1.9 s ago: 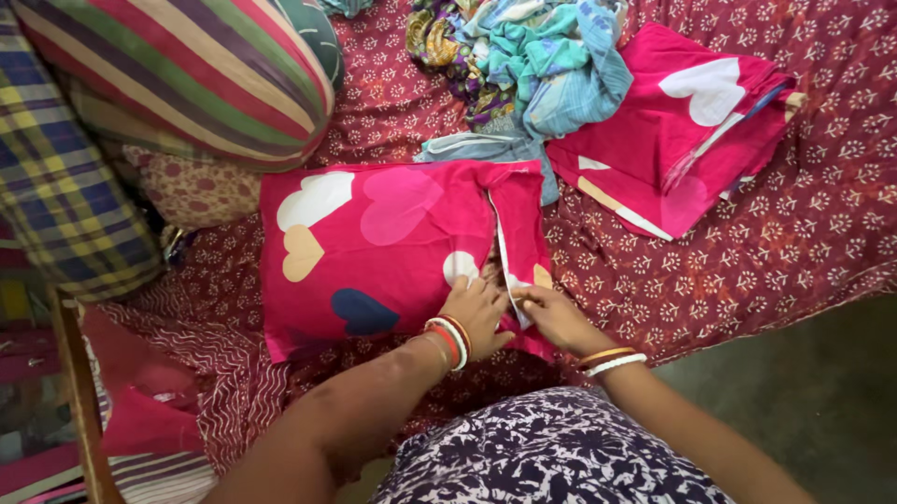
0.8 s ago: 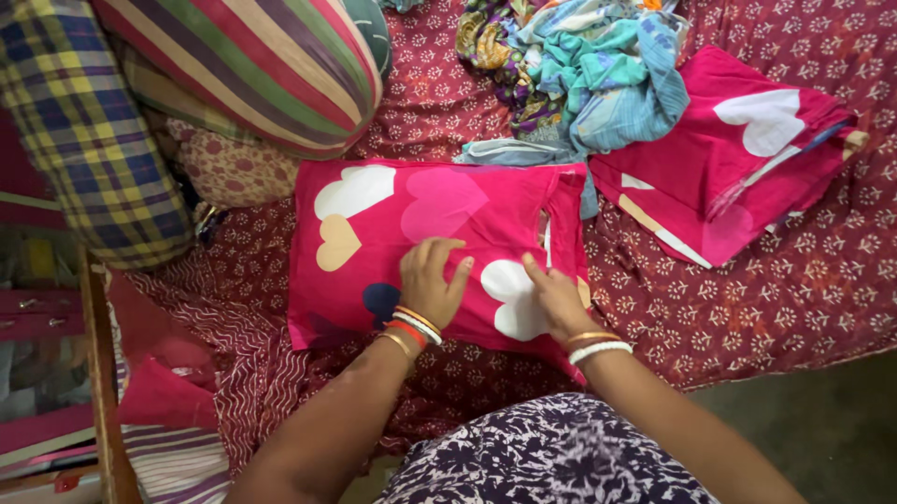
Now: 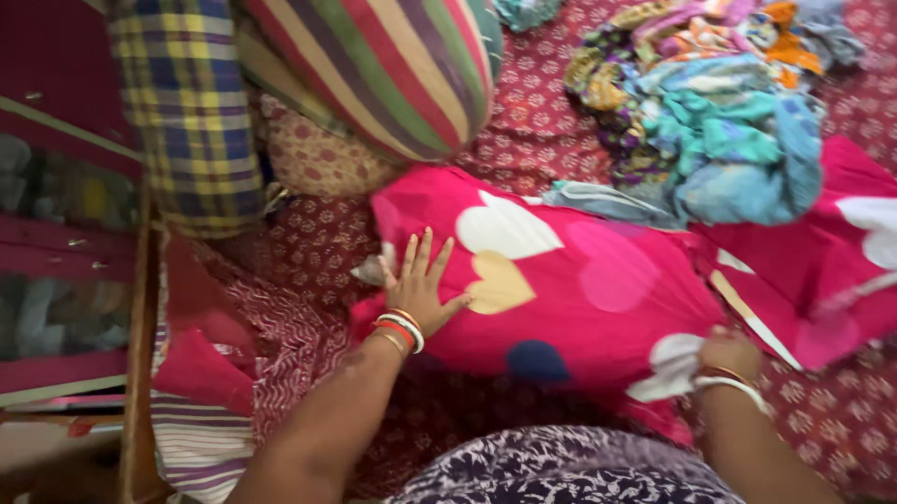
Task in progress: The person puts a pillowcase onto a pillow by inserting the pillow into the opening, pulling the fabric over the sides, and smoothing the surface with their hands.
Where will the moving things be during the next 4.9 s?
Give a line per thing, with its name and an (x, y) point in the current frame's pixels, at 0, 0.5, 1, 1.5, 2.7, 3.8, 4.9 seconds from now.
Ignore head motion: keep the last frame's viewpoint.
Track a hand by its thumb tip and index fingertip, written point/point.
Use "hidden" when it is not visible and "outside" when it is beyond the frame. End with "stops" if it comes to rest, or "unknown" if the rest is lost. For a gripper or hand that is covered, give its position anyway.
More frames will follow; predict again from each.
pillow in pink heart-print pillowcase: (544, 291) (536, 293) (550, 287) (521, 278) (530, 285) (517, 263) (499, 282)
left hand: (473, 295)/(448, 238) (402, 255)/(396, 262) (403, 255)/(394, 250) (506, 299)/(504, 258) (461, 342)/(448, 283) (482, 241)/(463, 192) (425, 238)/(416, 195)
right hand: (724, 321)/(728, 335) (690, 251)/(681, 269) (709, 265)/(722, 281) (505, 295)/(532, 252) (503, 361)/(513, 303) (554, 265)/(592, 222) (614, 253)/(625, 217)

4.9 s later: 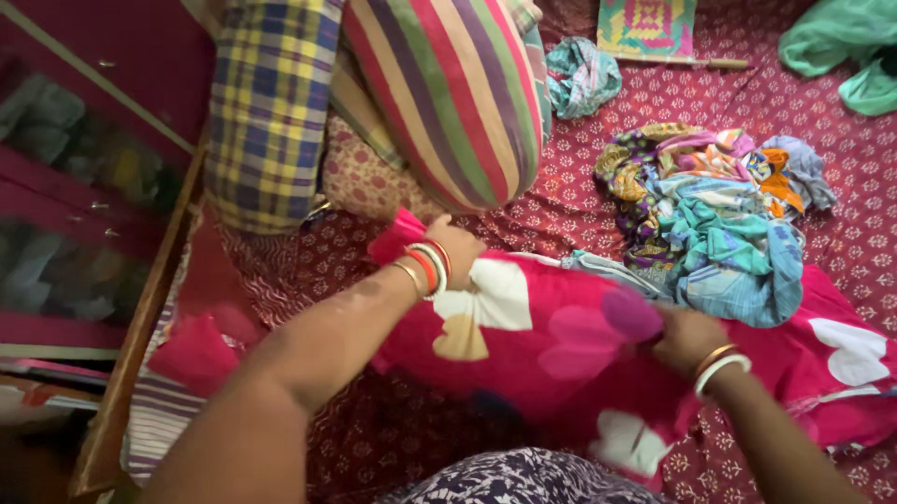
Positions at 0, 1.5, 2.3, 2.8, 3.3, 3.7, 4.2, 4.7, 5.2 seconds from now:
pillow in pink heart-print pillowcase: (533, 350) (526, 327) (527, 328) (534, 336) (536, 335) (525, 349) (458, 361) (310, 448) outside
left hand: (479, 296)/(475, 256) (495, 356)/(487, 297) (490, 363)/(475, 308) (438, 311)/(397, 291) (436, 307)/(405, 306) (391, 311)/(375, 312) (283, 345)/(262, 348) outside outside
right hand: (637, 344)/(648, 315) (522, 353)/(549, 301) (528, 364)/(547, 321) (618, 359)/(677, 351) (617, 352)/(647, 359) (650, 357)/(671, 352) (604, 330)/(617, 326) (437, 330)/(454, 298) (236, 404)/(220, 348)

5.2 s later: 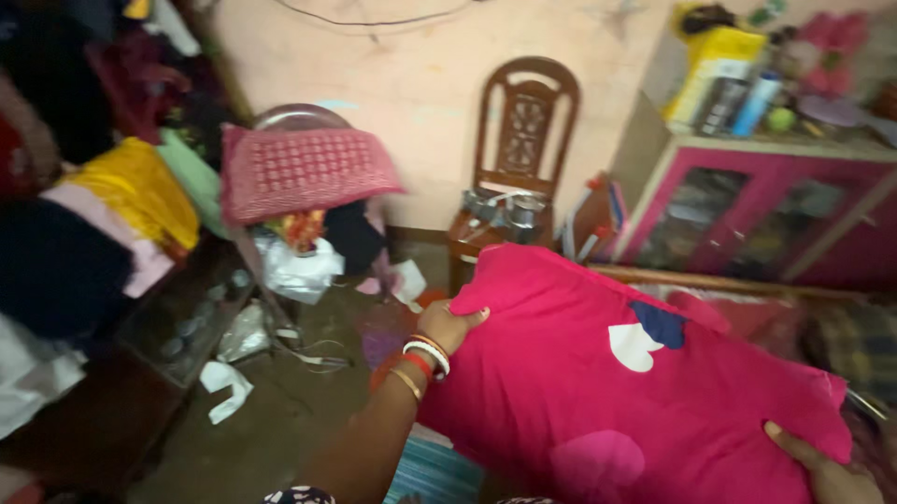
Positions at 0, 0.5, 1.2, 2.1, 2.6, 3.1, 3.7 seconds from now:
pillow in pink heart-print pillowcase: (631, 392) (517, 357) (402, 249) (371, 196) (331, 175) (300, 183) (310, 208)
left hand: (487, 311)/(479, 308) (385, 316)/(380, 316) (278, 215)/(273, 218) (262, 172)/(252, 185) (256, 160)/(211, 145) (266, 195)/(246, 177) (268, 221)/(250, 204)
right hand: (773, 428)/(810, 406) (636, 358)/(645, 355) (499, 230)/(502, 229) (446, 182)/(454, 186) (407, 161)/(437, 150) (350, 166)/(362, 137) (366, 167)/(381, 136)

